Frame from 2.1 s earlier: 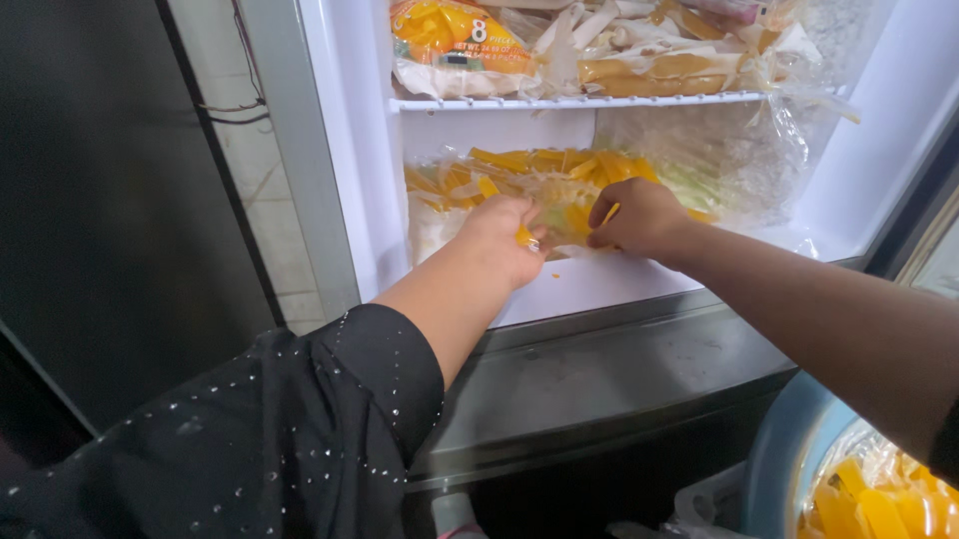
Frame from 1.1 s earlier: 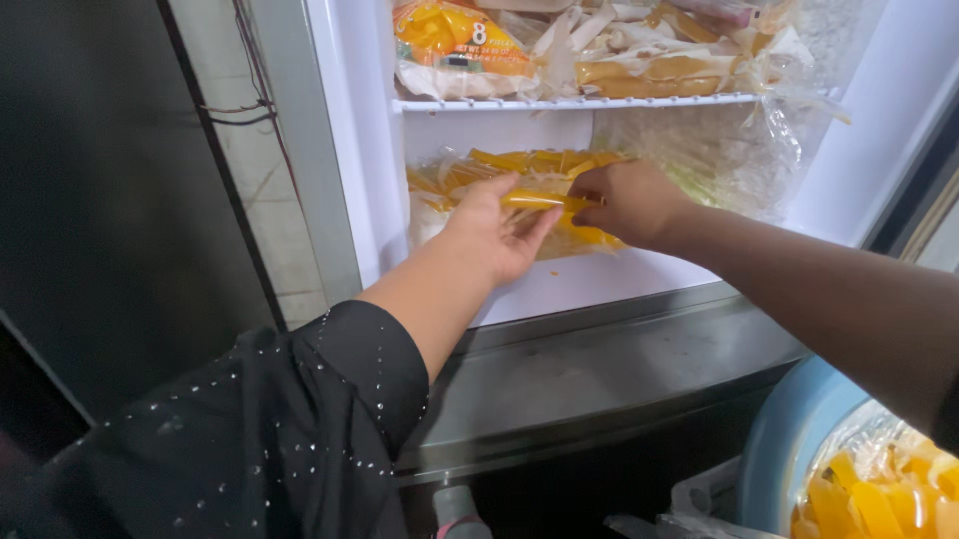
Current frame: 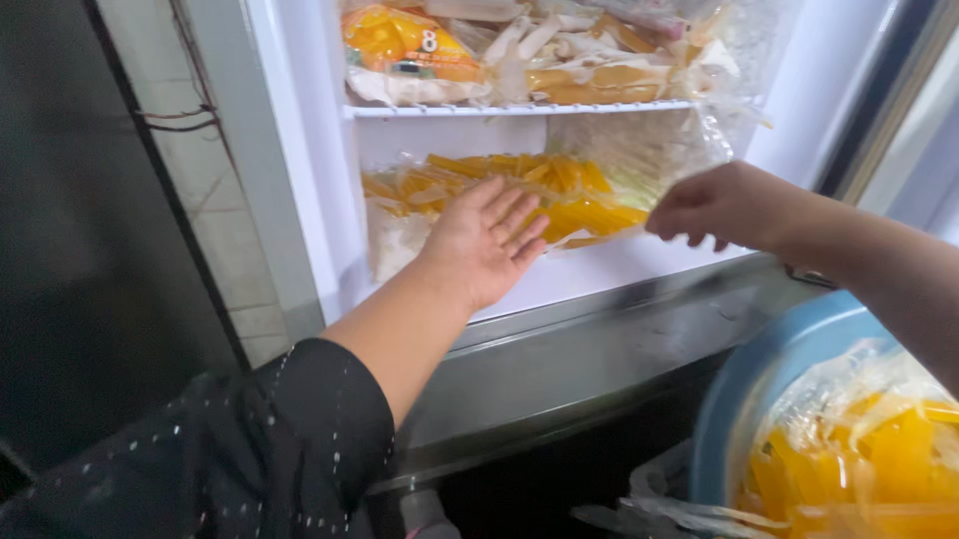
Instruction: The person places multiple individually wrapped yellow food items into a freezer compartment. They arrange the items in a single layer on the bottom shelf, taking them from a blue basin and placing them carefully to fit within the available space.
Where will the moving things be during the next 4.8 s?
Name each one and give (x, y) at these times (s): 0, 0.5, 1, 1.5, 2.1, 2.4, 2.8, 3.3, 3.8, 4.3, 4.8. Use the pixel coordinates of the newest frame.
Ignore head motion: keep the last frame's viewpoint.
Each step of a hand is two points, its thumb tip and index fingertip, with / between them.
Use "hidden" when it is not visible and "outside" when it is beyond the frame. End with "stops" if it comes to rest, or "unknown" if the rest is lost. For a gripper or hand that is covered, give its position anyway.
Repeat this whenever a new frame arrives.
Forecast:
bunch of yellow ice pops: hidden hidden hidden hidden (775, 500) (779, 479) (771, 481) (761, 485) (759, 494) (780, 525) outside
left hand: (497, 179)/(522, 188) (684, 261)/(717, 310) (730, 308)/(755, 366) (741, 325)/(771, 385) (755, 342)/(839, 411) (800, 392)/(823, 421) (799, 407)/(838, 433) (789, 412)/(819, 429) (792, 417)/(825, 435) (827, 449)/(849, 459) (855, 491)/(882, 510)
right hand: (651, 226)/(652, 231) (829, 439)/(812, 429) outside/(807, 500) (889, 538)/(839, 505) (821, 509)/(754, 481) (914, 425)/(878, 397) outside/(892, 538) outside outside outside outside

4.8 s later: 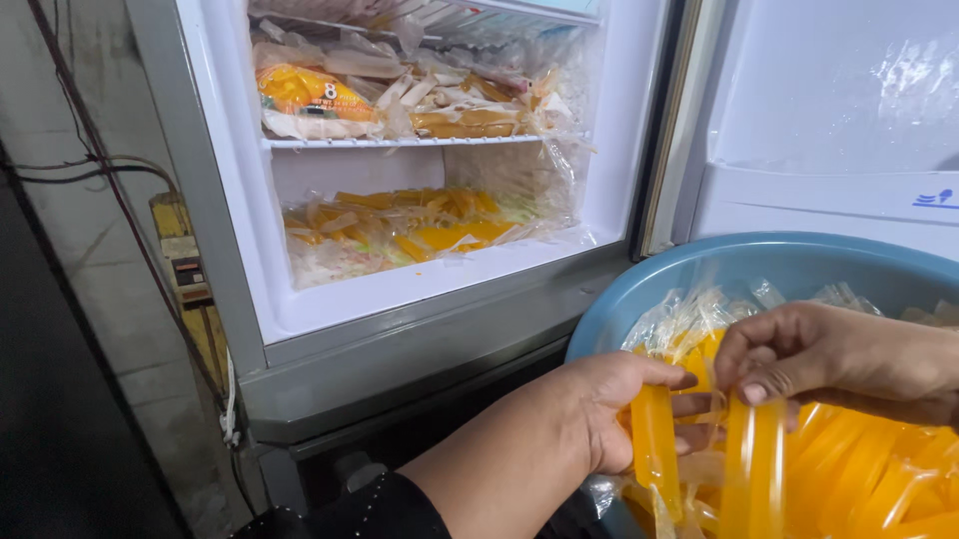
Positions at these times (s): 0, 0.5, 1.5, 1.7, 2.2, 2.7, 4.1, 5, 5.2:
bunch of yellow ice pops: (655, 437) (696, 446) (666, 382) (663, 347) (637, 330) (641, 378) (632, 377) (639, 367) (635, 367)
pair of yellow ice pops: (754, 464) (720, 450) hidden hidden hidden hidden hidden hidden hidden
small bunch of yellow ice pops: hidden hidden hidden hidden hidden (757, 384) (776, 322) (686, 328) (674, 328)
left hand: (680, 374)/(699, 385) (715, 372)/(740, 398) (665, 332)/(686, 341) (654, 296)/(670, 299) (630, 285)/(645, 292) (653, 334)/(667, 340) (641, 335)/(657, 340) (638, 281)/(678, 306) (650, 301)/(672, 318)
right hand: (737, 390)/(729, 377) (689, 360)/(689, 370) (781, 469)/(727, 406) (797, 473)/(732, 414) (792, 450)/(731, 424) (778, 397)/(740, 373) (811, 285)/(786, 276) (663, 272)/(645, 273) (642, 277)/(626, 279)

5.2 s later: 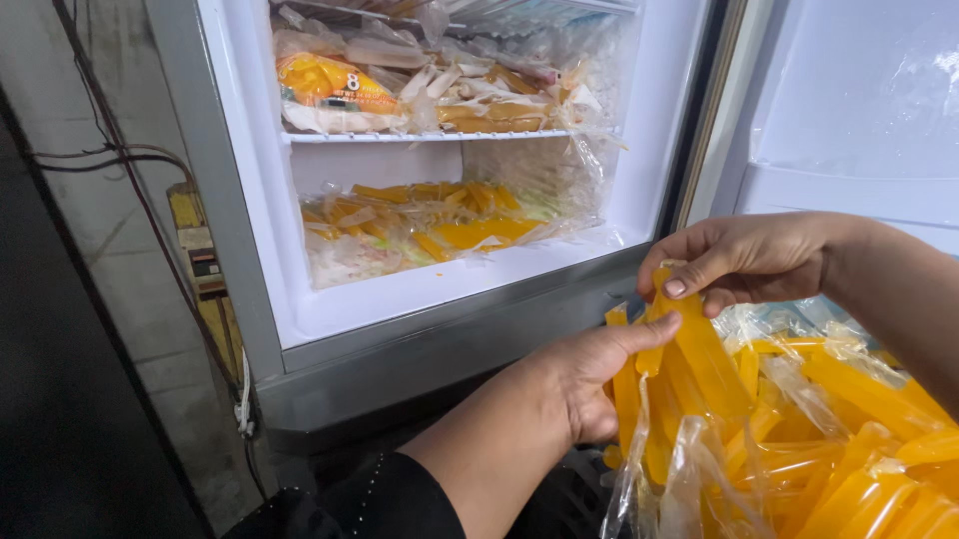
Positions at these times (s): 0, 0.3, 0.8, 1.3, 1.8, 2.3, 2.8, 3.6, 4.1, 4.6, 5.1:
bunch of yellow ice pops: (656, 386) (650, 380) (617, 357) (571, 319) (494, 288) (455, 292) (390, 262) (385, 260) (383, 269) stops
small bunch of yellow ice pops: (701, 347) (677, 341) (639, 330) hidden hidden hidden hidden hidden hidden hidden hidden
yellow ice pop: hidden hidden (658, 310) (610, 248) (547, 227) (484, 225) (453, 223) hidden hidden hidden hidden
yellow ice pop: hidden hidden hidden hidden hidden hidden hidden hidden (428, 225) (530, 206) (531, 222)
left hand: (675, 317)/(699, 335) (674, 327)/(681, 343) (635, 312)/(644, 320) (580, 278)/(606, 293) (496, 249)/(513, 260) (453, 241)/(465, 247) (401, 224)/(418, 239) (402, 233)/(407, 247) (401, 230)/(407, 240) stops
right hand: (669, 291)/(650, 291) (636, 280)/(618, 272) (626, 246)/(613, 239) (608, 178)/(605, 179) (570, 178)/(556, 163) (479, 239)/(489, 196) (446, 238)/(458, 229) (424, 232)/(391, 200) (441, 230)/(433, 212) (546, 218)/(558, 204) (562, 220)/(567, 211)

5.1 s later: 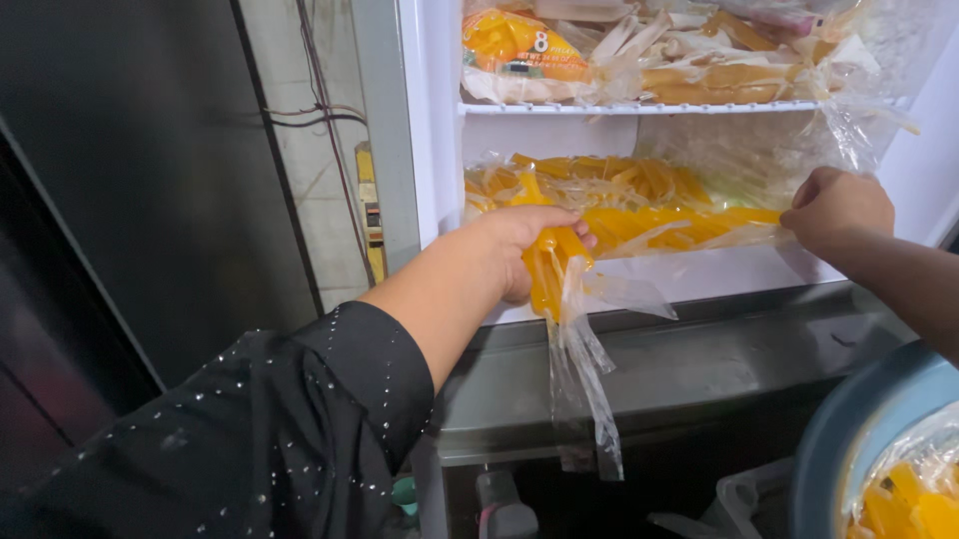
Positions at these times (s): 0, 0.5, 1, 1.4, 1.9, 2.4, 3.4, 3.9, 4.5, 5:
yellow ice pop: (745, 219) (738, 220) (766, 217) hidden hidden hidden hidden hidden hidden hidden
left hand: (575, 215)/(581, 225) (570, 218)/(576, 228) (568, 205)/(584, 215) (572, 206)/(581, 210) (569, 211)/(571, 212) (566, 210)/(569, 214) (562, 201)/(567, 202) (567, 207)/(575, 208) (569, 210)/(580, 208) (568, 214)/(576, 215)
right hand: (791, 220)/(802, 210) (788, 216)/(775, 209) (591, 229)/(597, 225) (608, 235)/(607, 221) (750, 203)/(762, 202) (782, 216)/(782, 210) (659, 209)/(658, 195) (753, 216)/(762, 209) (576, 209)/(578, 213) (657, 214)/(659, 199)

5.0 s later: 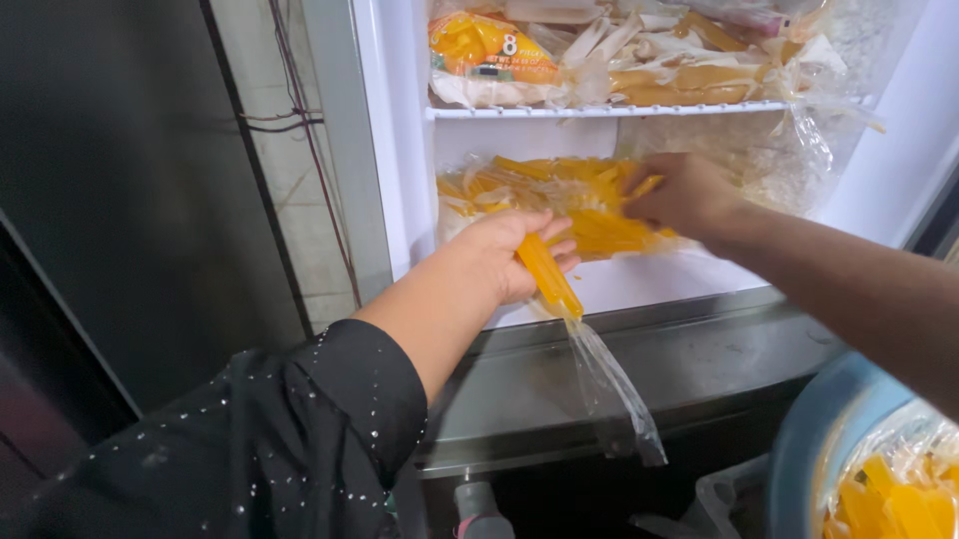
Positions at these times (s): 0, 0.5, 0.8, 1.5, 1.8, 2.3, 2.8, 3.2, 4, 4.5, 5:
bunch of yellow ice pops: (547, 271) (548, 274) (545, 269) (535, 258) (536, 261) (536, 262) (538, 261) (540, 258) (659, 221) hidden hidden
left hand: (545, 216)/(553, 217) (546, 217)/(554, 214) (538, 210)/(543, 212) (522, 198)/(538, 205) (523, 199)/(528, 203) (523, 199)/(532, 203) (524, 196)/(531, 201) (501, 189)/(532, 202) (490, 190)/(536, 203) stops
right hand: (631, 215)/(633, 200) (713, 224)/(714, 218) (632, 190)/(638, 186) (578, 257)/(567, 232) (670, 206)/(670, 199) (666, 206)/(672, 205) (610, 243)/(623, 231) (556, 218)/(549, 227) (676, 224)/(699, 219) (695, 223)/(679, 216) (694, 221)/(687, 212)

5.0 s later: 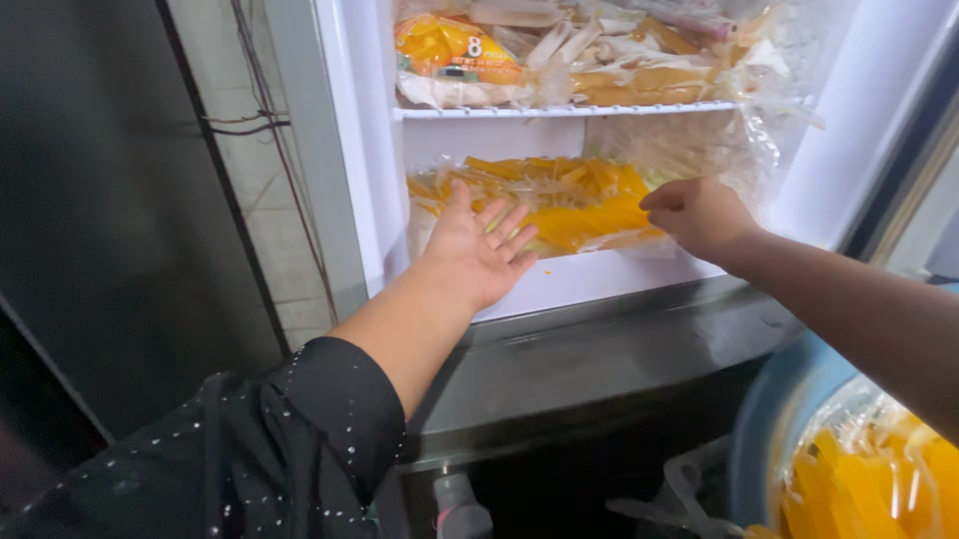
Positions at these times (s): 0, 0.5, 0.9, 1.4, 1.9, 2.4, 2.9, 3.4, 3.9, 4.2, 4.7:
yellow ice pop: hidden hidden hidden hidden hidden outside (927, 463) (813, 480) (756, 468) (809, 492) (775, 470)
yellow ice pop: hidden hidden hidden hidden hidden hidden hidden hidden (958, 503) (881, 421) (810, 449)
left hand: (454, 184)/(507, 199) (537, 210)/(613, 226) (631, 271)/(722, 296) (683, 334)/(781, 372) (706, 382)/(809, 425) (751, 415)/(841, 466) (878, 440)/(930, 481) (770, 415)/(800, 434) (760, 398)/(783, 410) (816, 415)/(864, 431) (797, 410)/(809, 413)
right hand: (657, 216)/(650, 207) (738, 246)/(723, 243) (850, 346)/(830, 340) outside outside outside outside outside (920, 528)/(891, 453) (906, 459)/(899, 436) outside

